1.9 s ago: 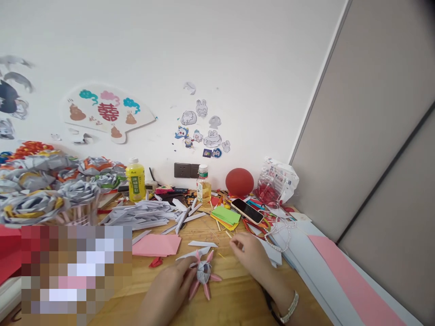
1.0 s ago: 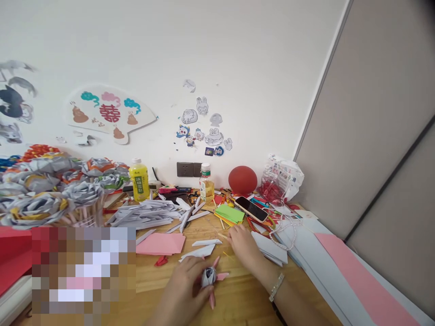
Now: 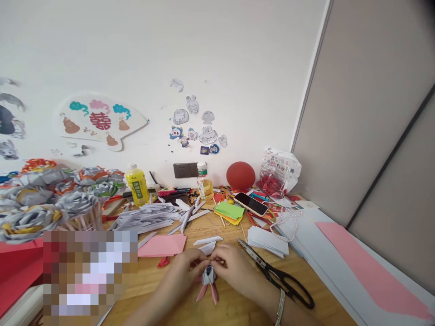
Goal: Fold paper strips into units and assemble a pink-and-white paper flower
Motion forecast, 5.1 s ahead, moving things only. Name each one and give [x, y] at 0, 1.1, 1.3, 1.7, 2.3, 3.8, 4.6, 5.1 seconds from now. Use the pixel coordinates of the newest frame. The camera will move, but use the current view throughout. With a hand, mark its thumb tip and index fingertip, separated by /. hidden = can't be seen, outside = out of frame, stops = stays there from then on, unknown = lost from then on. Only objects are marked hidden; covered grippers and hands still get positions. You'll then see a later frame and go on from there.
pink-and-white paper flower: [209, 274] [209, 276] [210, 274] [210, 276] [210, 277] [212, 276] [215, 282] [211, 287]
small wooden stick: [212, 261] [216, 261] [217, 259] [223, 249] [219, 266] [217, 263] [215, 269] [210, 270]
left hand: [209, 260]/[208, 270] [207, 260]/[206, 270] [208, 259]/[206, 269] [209, 258]/[207, 268] [213, 263]/[205, 276] [215, 283]/[212, 269] [219, 288]/[221, 277] [209, 270]/[211, 279]
right hand: [213, 262]/[210, 266] [213, 262]/[215, 263] [214, 262]/[216, 263] [229, 245]/[227, 245] [221, 267]/[217, 270] [217, 263]/[215, 267] [216, 268]/[216, 271] [213, 269]/[213, 273]

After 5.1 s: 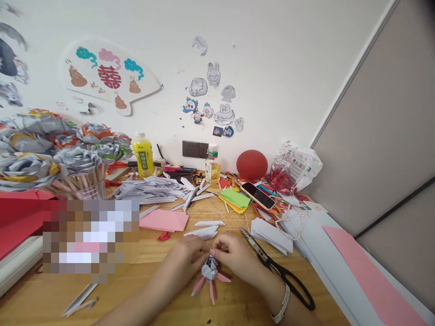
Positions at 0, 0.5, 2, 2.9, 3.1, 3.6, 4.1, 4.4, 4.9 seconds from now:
left hand: [209, 252]/[210, 261] [211, 256]/[210, 260] [204, 251]/[202, 259] [205, 252]/[201, 258] [207, 252]/[205, 259] stops

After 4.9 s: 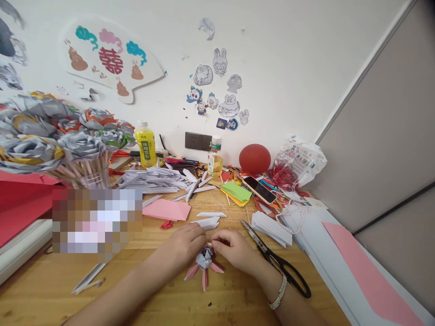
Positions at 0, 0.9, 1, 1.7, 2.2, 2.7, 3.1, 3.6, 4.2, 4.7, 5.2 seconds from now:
pink-and-white paper flower: [205, 257] [204, 258] [204, 258] [204, 259] [204, 258] [203, 259] [203, 259] [206, 275] [206, 254] [206, 258] [206, 258]
left hand: [208, 246]/[205, 249] [206, 247]/[204, 250] [207, 247]/[203, 250] [206, 245]/[201, 250] [204, 247]/[201, 252] [204, 246]/[201, 253] [205, 243]/[204, 249] [209, 296]/[211, 270] [209, 266]/[209, 247] [210, 244]/[207, 246] [210, 243]/[205, 250]
right hand: [212, 244]/[208, 250] [214, 241]/[215, 254] [214, 242]/[217, 254] [217, 237]/[219, 249] [217, 237]/[217, 250] [216, 238]/[216, 250] [218, 234]/[217, 244] [222, 235]/[220, 242] [214, 244]/[210, 243] [211, 245]/[208, 245] [210, 243]/[207, 245]

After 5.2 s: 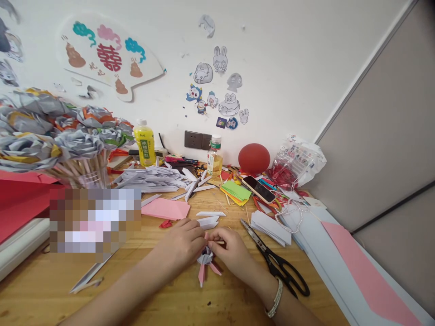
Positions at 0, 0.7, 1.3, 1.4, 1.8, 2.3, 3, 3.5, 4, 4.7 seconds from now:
pink-and-white paper flower: [205, 257] [205, 256] [204, 256] [204, 256] [204, 258] [204, 258] [204, 259] [203, 258] [203, 247] [202, 249]
small wooden stick: [217, 242] [217, 241] [211, 242] [211, 243] [211, 242] [210, 243] [211, 245] [211, 245] [220, 233] [212, 243]
left hand: [209, 242]/[204, 249] [209, 244]/[203, 249] [209, 247]/[203, 248] [209, 248]/[203, 249] [210, 247]/[206, 248] [210, 244]/[207, 248] [208, 247]/[206, 248] [206, 247]/[205, 249] [206, 255]/[211, 239] [203, 245]/[202, 247]
right hand: [209, 242]/[206, 244] [210, 242]/[207, 246] [211, 234]/[217, 248] [212, 234]/[217, 248] [211, 236]/[211, 246] [211, 236]/[207, 245] [212, 236]/[215, 250] [212, 237]/[221, 249] [219, 233]/[219, 235] [209, 245]/[206, 247]

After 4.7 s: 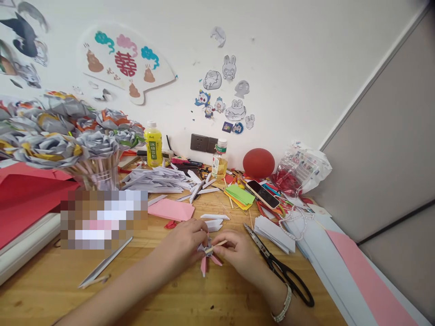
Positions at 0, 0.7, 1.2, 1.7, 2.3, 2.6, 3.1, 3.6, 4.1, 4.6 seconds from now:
pink-and-white paper flower: [206, 251] [206, 248] [208, 243] [208, 241] [209, 241] stops
left hand: [207, 247]/[206, 249] [211, 246]/[205, 257] [207, 242]/[201, 260] [207, 243]/[203, 253] [208, 244]/[203, 254] [209, 244]/[205, 251] [208, 244]/[203, 254] [209, 242]/[200, 256] [208, 244]/[202, 249] [209, 246]/[204, 250]

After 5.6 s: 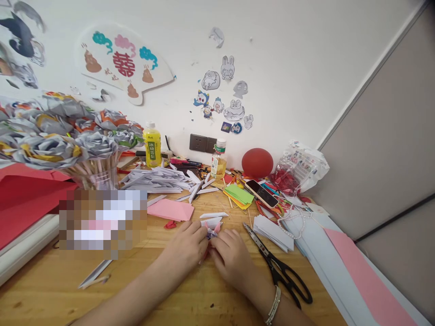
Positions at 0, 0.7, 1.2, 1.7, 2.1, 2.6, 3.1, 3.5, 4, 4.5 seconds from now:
left hand: [209, 244]/[203, 249] [209, 243]/[204, 246] [208, 243]/[203, 246] [207, 245]/[206, 245] [202, 240]/[210, 240] [200, 239]/[202, 245] [204, 245]/[214, 248] stops
right hand: [213, 247]/[210, 252] [219, 242]/[217, 246] [219, 242]/[216, 245] [219, 241]/[216, 244] [220, 237]/[217, 238] [218, 242]/[214, 243] [216, 246]/[210, 248] [217, 248]/[212, 250] [214, 248]/[212, 247] [212, 245]/[212, 257]

